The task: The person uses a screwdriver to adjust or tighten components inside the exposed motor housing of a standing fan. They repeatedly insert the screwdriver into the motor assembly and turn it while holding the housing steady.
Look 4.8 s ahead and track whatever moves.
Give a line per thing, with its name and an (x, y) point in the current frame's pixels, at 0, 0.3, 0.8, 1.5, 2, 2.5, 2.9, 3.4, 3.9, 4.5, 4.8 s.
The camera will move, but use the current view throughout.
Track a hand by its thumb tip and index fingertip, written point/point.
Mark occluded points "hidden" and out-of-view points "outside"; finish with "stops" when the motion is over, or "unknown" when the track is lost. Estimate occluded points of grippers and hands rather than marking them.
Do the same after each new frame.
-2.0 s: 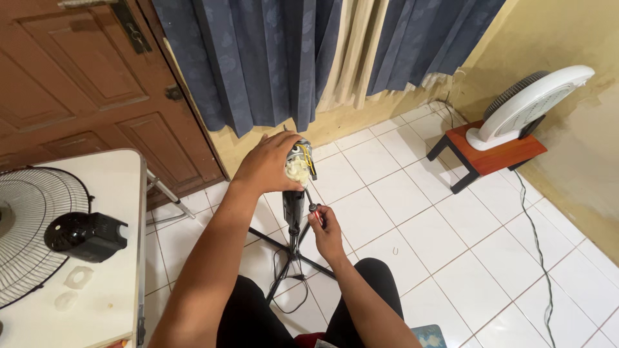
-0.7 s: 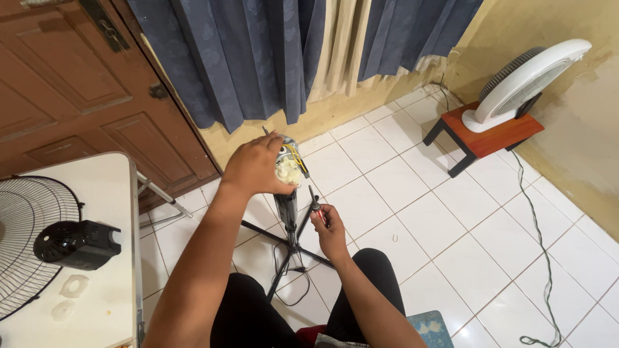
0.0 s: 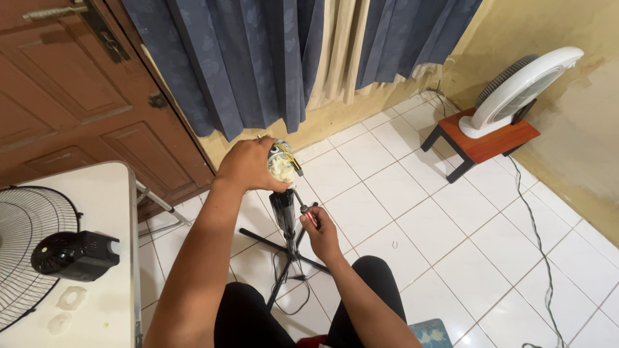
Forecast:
left hand: (286, 186)/(271, 143) (286, 186)/(273, 140) (290, 184)/(272, 136) (278, 180)/(243, 153) (279, 175)/(286, 180) (287, 172)/(293, 177) (296, 178)/(296, 184) (292, 181)/(293, 181) (292, 183)/(292, 181) (287, 186)/(289, 186) (288, 188)/(290, 192)
right hand: (302, 216)/(304, 214) (301, 216)/(303, 214) (303, 215)/(303, 212) (297, 215)/(297, 213) (301, 215)/(300, 211) (301, 216)/(303, 210) (302, 216)/(302, 211) (301, 217)/(301, 212) (299, 217)/(302, 209) (294, 215)/(292, 208) (297, 215)/(295, 209)

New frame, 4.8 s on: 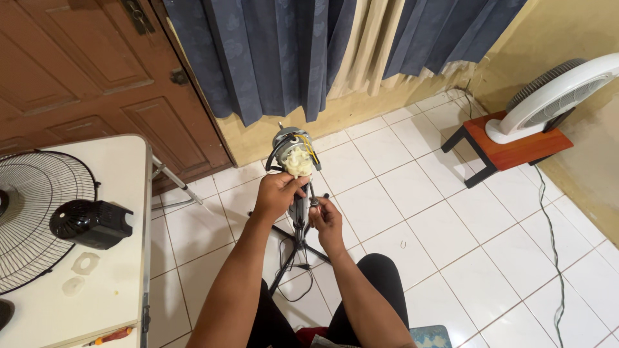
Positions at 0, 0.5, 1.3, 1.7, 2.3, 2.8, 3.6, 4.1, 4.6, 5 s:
red-handled screwdriver: (315, 203) (314, 202) (319, 204) (319, 205) (316, 201) (315, 202) (313, 202) (329, 193) stops
right hand: (312, 207)/(310, 201) (311, 206)/(309, 201) (315, 208)/(313, 205) (313, 209)/(319, 201) (311, 205)/(313, 196) (311, 206)/(310, 199) (308, 206)/(305, 202) (306, 191)/(312, 180) stops

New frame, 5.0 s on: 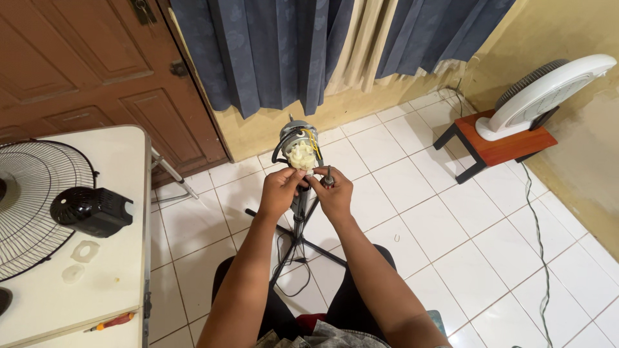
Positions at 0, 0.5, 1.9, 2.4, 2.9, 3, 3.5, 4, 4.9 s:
red-handled screwdriver: (329, 181) (326, 183) (246, 214) (144, 262) (115, 289) (112, 291) (109, 330) (99, 339) (95, 341)
exposed standing fan motor: (300, 147) (300, 149) (301, 134) stops
left hand: (303, 170)/(308, 174) (304, 172)/(309, 176) (216, 227)/(212, 218) (119, 302)/(112, 295) outside/(65, 347) outside outside outside (150, 270)/(146, 261)
right hand: (309, 177)/(314, 171) (308, 178)/(315, 175) (250, 225)/(242, 211) (152, 269)/(145, 258) (128, 289)/(115, 283) (127, 292)/(113, 285) (125, 331)/(112, 324) (114, 333)/(100, 326) (220, 225)/(216, 212)

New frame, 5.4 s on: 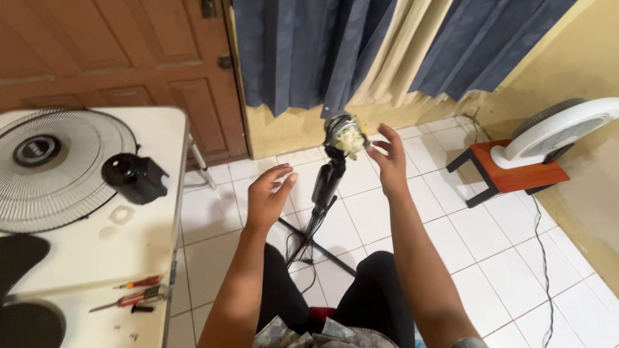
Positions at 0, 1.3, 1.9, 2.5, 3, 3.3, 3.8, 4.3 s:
red-handled screwdriver: (131, 300) (131, 300) (131, 300) (131, 300) (131, 300) (131, 300) (116, 296) (121, 287)
left hand: (294, 176)/(292, 168) (346, 156)/(335, 121) (341, 150)/(333, 120) (295, 170)/(285, 149) (222, 222)/(220, 213) (166, 273)/(162, 270) (108, 336)/(101, 331) (117, 337)/(110, 329)
right hand: (368, 149)/(380, 124) (366, 155)/(356, 130) (351, 157)/(357, 127) (347, 175)/(362, 160) (247, 209)/(249, 205) (184, 248)/(185, 243) (138, 295)/(129, 280) (142, 291)/(137, 275)

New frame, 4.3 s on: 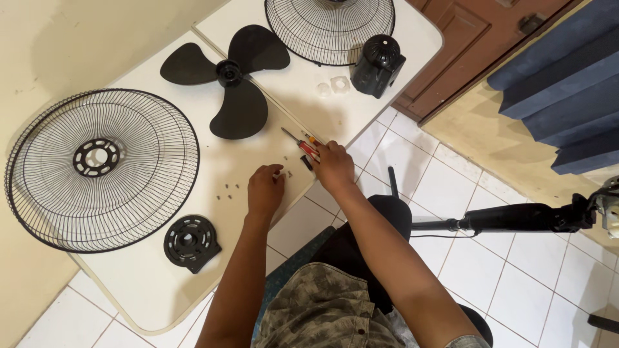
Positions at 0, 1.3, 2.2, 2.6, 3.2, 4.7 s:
red-handled screwdriver: (307, 147) (339, 166) (415, 188) (491, 232) (546, 282) (615, 318)
small metal screw: (289, 174) hidden (387, 146) (468, 177) (507, 215) (590, 246)
left hand: (281, 176)/(281, 167) (285, 177)/(286, 176) (384, 148)/(386, 139) (468, 172)/(471, 169) (518, 210)/(523, 209) (602, 250)/(607, 245)
right hand: (313, 163)/(318, 149) (341, 181)/(345, 173) (415, 207)/(415, 196) (486, 252)/(489, 241) (540, 298)/(548, 289) (585, 329)/(616, 328)

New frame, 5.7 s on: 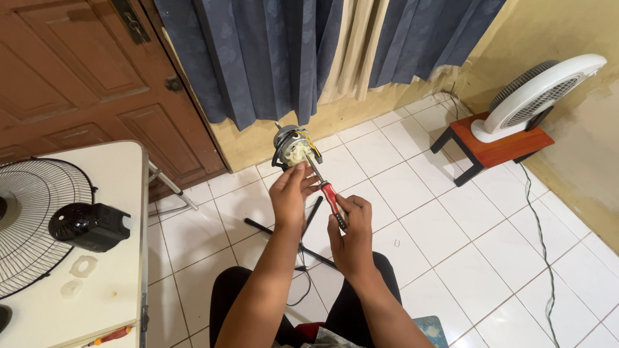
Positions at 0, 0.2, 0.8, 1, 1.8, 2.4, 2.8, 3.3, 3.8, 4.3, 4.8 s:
red-handled screwdriver: (330, 195) (330, 191) (329, 185) (328, 183) (322, 176) (323, 172) (322, 173) (318, 172) stops
left hand: (301, 166)/(307, 163) (280, 158)/(276, 158) (303, 168)/(294, 121) (306, 172)/(298, 127) (302, 171)/(295, 130) (304, 174)/(295, 133) (304, 170)/(293, 130) (307, 175)/(288, 132) (305, 169)/(288, 129) stops
right hand: (333, 217)/(338, 196) (333, 213)/(339, 191) (331, 205)/(337, 183) (331, 203)/(336, 182) (317, 188)/(334, 178) (324, 186)/(334, 172) (324, 186)/(336, 178) (316, 191)/(333, 177) (317, 192)/(331, 177) (315, 193)/(331, 176) (309, 201)/(329, 180)

